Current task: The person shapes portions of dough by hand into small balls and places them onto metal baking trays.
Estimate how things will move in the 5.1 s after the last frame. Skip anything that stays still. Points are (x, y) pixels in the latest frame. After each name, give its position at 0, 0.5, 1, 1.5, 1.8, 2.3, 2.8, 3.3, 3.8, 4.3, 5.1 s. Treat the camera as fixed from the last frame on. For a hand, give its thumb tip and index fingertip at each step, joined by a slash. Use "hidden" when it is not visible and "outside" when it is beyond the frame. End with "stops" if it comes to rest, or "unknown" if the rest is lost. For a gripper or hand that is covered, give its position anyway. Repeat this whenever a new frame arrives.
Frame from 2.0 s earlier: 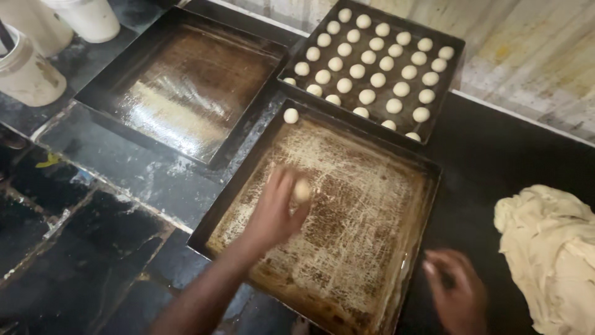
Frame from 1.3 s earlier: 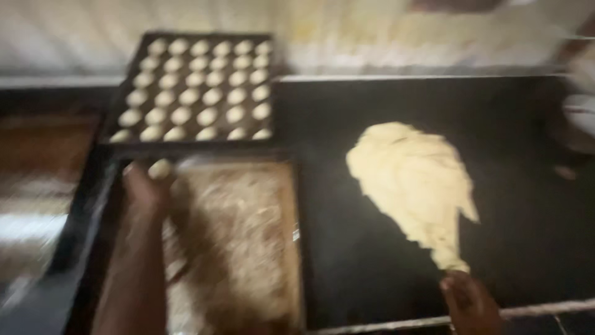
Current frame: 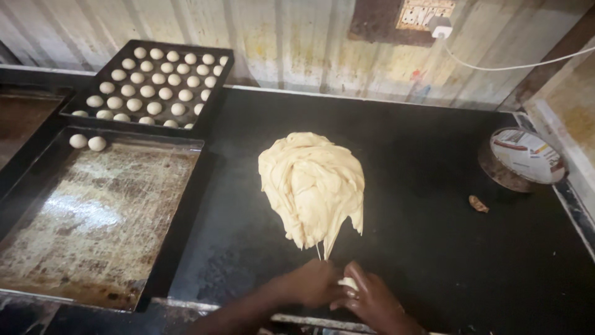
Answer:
small dough ball: hidden (302, 246) (287, 280) (243, 273) hidden hidden hidden hidden (278, 248) (317, 316) (247, 273)
small dough ball: (348, 284) (445, 318) (352, 312) (356, 279) hidden hidden hidden hidden hidden (369, 274) (390, 290)
left hand: (347, 294)/(339, 291) (303, 247)/(301, 243) (291, 298)/(284, 295) (249, 275)/(245, 275) (277, 252)/(275, 238) (284, 241)/(271, 232) (300, 259)/(287, 247) (298, 265)/(287, 253) (285, 252)/(283, 238) (334, 324)/(318, 319) (254, 277)/(244, 265)
right hand: (343, 296)/(349, 280) (467, 309)/(420, 298) (351, 294)/(354, 307) (357, 290)/(353, 280) (356, 232)/(364, 233) (340, 248)/(357, 248) (339, 257)/(353, 263) (335, 259)/(347, 262) (350, 242)/(346, 237) (365, 268)/(364, 265) (377, 289)/(386, 279)

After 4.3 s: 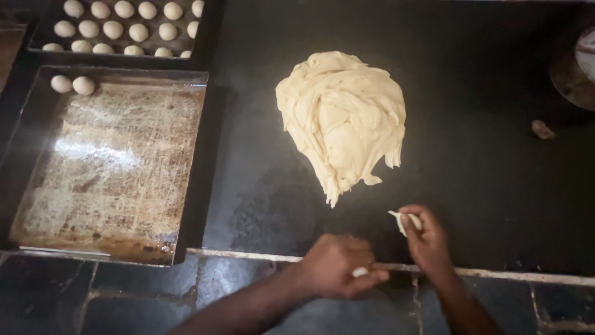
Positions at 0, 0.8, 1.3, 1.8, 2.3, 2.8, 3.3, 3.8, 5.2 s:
small dough ball: (359, 272) (277, 224) hidden hidden hidden hidden (305, 227) (272, 249) (55, 77)
small dough ball: (407, 221) (428, 236) (427, 221) hidden hidden hidden (428, 230) (350, 240) (141, 96)
left hand: (377, 279)/(358, 273) (285, 227)/(273, 216) (294, 210)/(284, 197) (308, 201)/(296, 193) (315, 201)/(303, 196) (336, 211)/(325, 208) (253, 204)/(253, 201) (283, 257)/(283, 242) (111, 101)/(88, 78)
right hand: (403, 216)/(400, 213) (414, 234)/(423, 225) (411, 211)/(422, 211) (394, 189)/(406, 191) (379, 203)/(390, 205) (390, 197)/(398, 201) (429, 242)/(439, 216) (345, 255)/(342, 230) (283, 187)/(287, 176)

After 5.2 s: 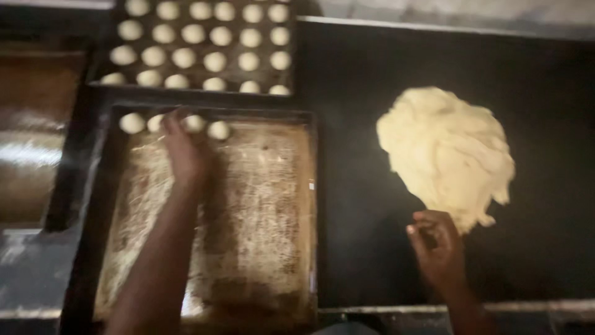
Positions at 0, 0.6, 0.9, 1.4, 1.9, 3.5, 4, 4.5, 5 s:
small dough ball: (193, 123) (311, 152) stops
small dough ball: hidden hidden hidden (556, 329) (535, 291) (543, 281) hidden hidden hidden
left hand: (205, 132)/(183, 106) (250, 130)/(222, 117) (505, 256)/(500, 242) (463, 267)/(458, 242) (491, 246)/(478, 258) (453, 254)/(445, 247) unknown
right hand: (413, 231)/(418, 220) (472, 255)/(486, 241) (452, 244)/(456, 226) (576, 332)/(537, 311) (547, 278)/(533, 272) (542, 285)/(543, 278) (512, 269)/(513, 251) (541, 288)/(547, 280) (515, 248)/(527, 242)

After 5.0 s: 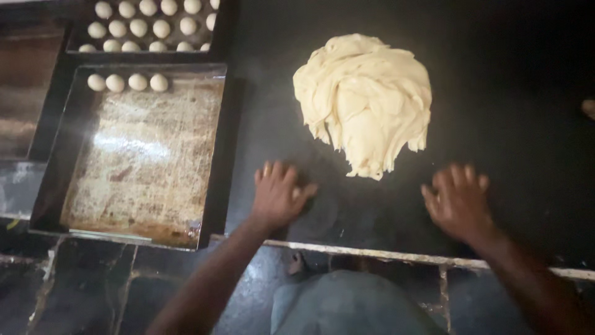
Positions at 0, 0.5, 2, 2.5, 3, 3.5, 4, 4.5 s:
small dough ball: hidden hidden hidden hidden hidden hidden (350, 232) (304, 206)
small dough ball: hidden hidden hidden hidden hidden hidden (377, 217) (431, 208)
left hand: (316, 190)/(300, 173) (317, 181)/(296, 172) (327, 168)/(308, 156) (335, 177)/(317, 169) (358, 180)/(345, 174) (349, 179)/(332, 173) (363, 223)/(372, 201) (313, 204)/(302, 207)
right hand: (423, 191)/(437, 185) (410, 171)/(427, 169) (409, 166)/(423, 160) (395, 172)/(410, 170) (391, 169)/(403, 173) (396, 164)/(412, 166) (357, 223)/(360, 218) (415, 227)/(421, 215)

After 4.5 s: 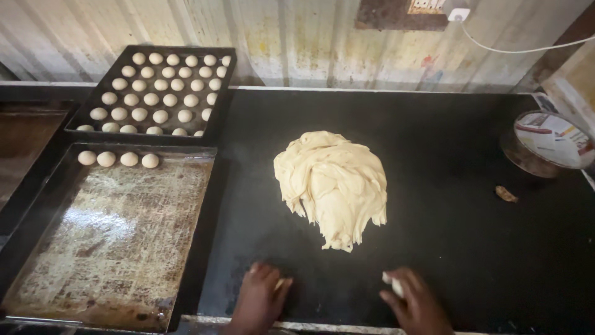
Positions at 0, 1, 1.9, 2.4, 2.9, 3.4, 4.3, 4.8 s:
small dough ball: (279, 284) hidden hidden (308, 298) (174, 207) (193, 164) (182, 165) (182, 165)
small dough ball: (395, 284) (396, 298) (400, 280) (373, 291) (227, 239) (203, 164) stops
small dough ball: hidden hidden hidden hidden hidden hidden (346, 267) (406, 292)
left hand: (288, 281)/(277, 285) (304, 298)/(303, 284) (329, 281)/(317, 274) (312, 307)/(314, 287) (174, 213)/(160, 192) (187, 174)/(179, 153) (332, 276)/(342, 250) (342, 242)/(342, 237)
right hand: (383, 302)/(386, 289) (382, 287)/(389, 282) (413, 261)/(408, 260) (362, 294)/(362, 279) (214, 248)/(210, 221) (215, 190)/(214, 183) (341, 277)/(346, 259) (412, 280)/(402, 282)

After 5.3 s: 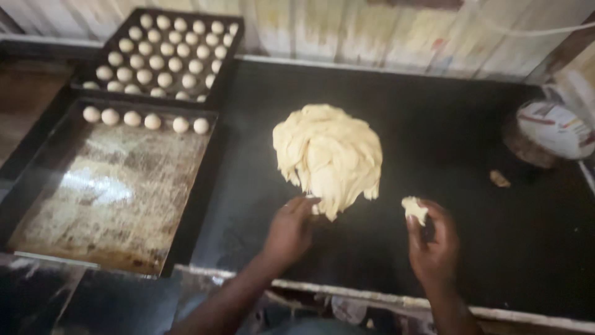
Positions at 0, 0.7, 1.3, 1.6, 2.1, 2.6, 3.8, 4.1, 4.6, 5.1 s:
small dough ball: (314, 206) (288, 228) (268, 245) hidden hidden hidden hidden hidden hidden (286, 232)
small dough ball: (415, 210) (400, 231) (390, 246) (386, 258) (378, 279) (385, 250) hidden hidden (374, 238) (350, 270)
left hand: (313, 223)/(316, 206) (291, 281)/(295, 266) (277, 248)/(267, 234) (303, 278)/(312, 262) (291, 270)/(295, 258) (306, 256)/(306, 246) (295, 271)/(297, 253) (321, 234)/(311, 228) (320, 223)/(304, 218) (346, 259)/(342, 266)
right hand: (412, 222)/(417, 213) (354, 275)/(362, 268) (369, 242)/(380, 240) (349, 272)/(354, 266) (368, 279)/(372, 270) (412, 235)/(406, 236) (357, 266)/(363, 257) (347, 230)/(360, 233) (361, 229)/(372, 228) (340, 269)/(341, 254)

